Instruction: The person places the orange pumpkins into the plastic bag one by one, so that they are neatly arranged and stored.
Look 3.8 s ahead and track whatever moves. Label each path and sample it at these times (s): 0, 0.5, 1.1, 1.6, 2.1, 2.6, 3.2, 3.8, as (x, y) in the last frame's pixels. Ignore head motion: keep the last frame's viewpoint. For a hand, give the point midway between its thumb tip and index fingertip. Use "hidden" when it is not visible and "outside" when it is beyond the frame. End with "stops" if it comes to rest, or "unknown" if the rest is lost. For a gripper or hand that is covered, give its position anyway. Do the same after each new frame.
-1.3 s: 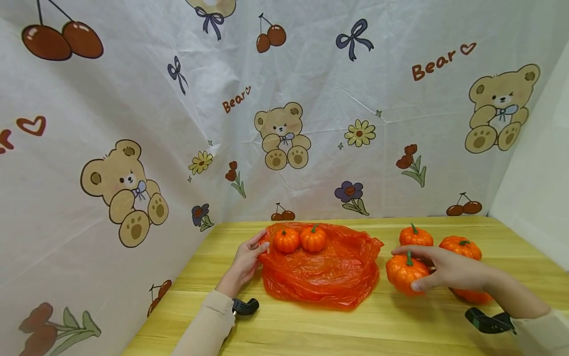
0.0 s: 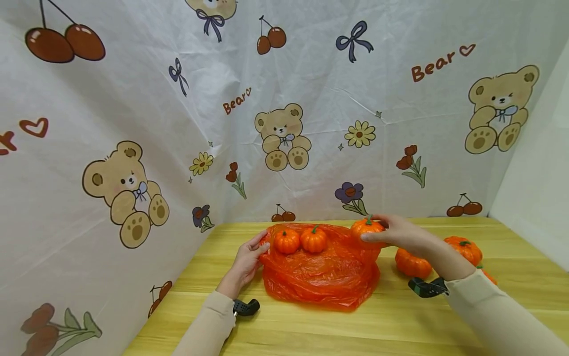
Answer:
small orange pumpkin: (367, 233) (347, 234) (339, 242) stops
right hand: (369, 228) (348, 228) (339, 237) (341, 241) (342, 243) (342, 242) (345, 242) (349, 239)

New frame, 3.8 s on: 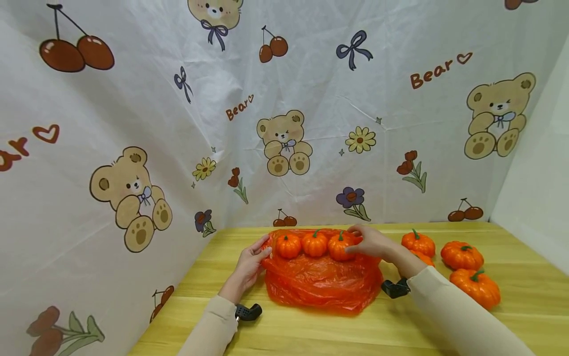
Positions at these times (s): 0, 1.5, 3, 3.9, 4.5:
right hand: (350, 243) (399, 254) (462, 267) (470, 278) (475, 284)

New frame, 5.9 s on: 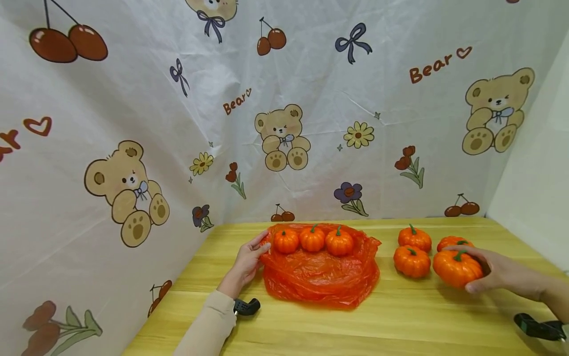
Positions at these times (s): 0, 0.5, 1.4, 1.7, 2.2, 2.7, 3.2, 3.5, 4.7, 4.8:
small orange pumpkin: (458, 268) (447, 251) (410, 232) (395, 229) (374, 227) (354, 227) (333, 226) (322, 229) (289, 242) (289, 243)
right hand: (463, 266) (452, 251) (413, 234) (399, 231) (377, 229) (355, 230) (334, 229) (324, 233) (292, 245) (291, 246)

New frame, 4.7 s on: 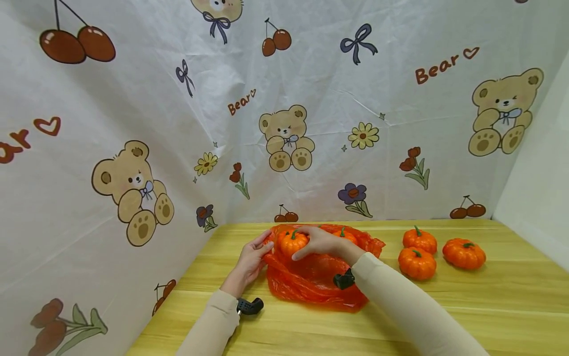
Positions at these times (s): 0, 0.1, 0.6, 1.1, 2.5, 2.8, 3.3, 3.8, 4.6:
small orange pumpkin: (293, 242) (293, 243) (291, 253) (290, 256) stops
right hand: (296, 245) (295, 247) (293, 255) (293, 258) (309, 247) (313, 244) (326, 241) (348, 237) (383, 238)

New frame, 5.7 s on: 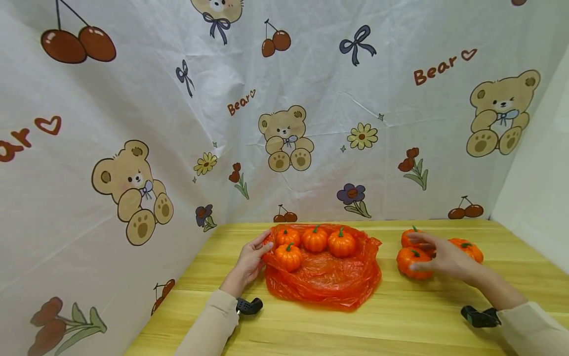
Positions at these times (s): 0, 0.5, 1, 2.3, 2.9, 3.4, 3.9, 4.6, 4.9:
small orange pumpkin: (414, 262) (414, 263) (415, 264) (408, 264) (403, 244) (388, 237) (367, 231) (339, 235) (327, 238)
right hand: (412, 253) (414, 261) (417, 264) (417, 263) (412, 244) (395, 237) (375, 232) (346, 235) (337, 239)

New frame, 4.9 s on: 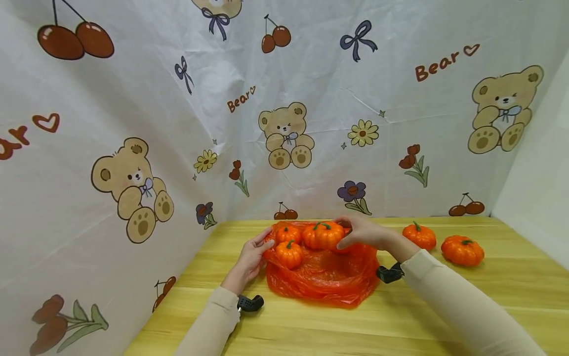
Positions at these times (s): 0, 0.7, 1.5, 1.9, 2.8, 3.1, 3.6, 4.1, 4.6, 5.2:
small orange pumpkin: (328, 235) (318, 250) (317, 257) stops
right hand: (338, 237) (327, 252) (327, 258) (328, 257) (354, 241) (367, 236) (399, 224) (428, 218) (458, 220) (459, 236)

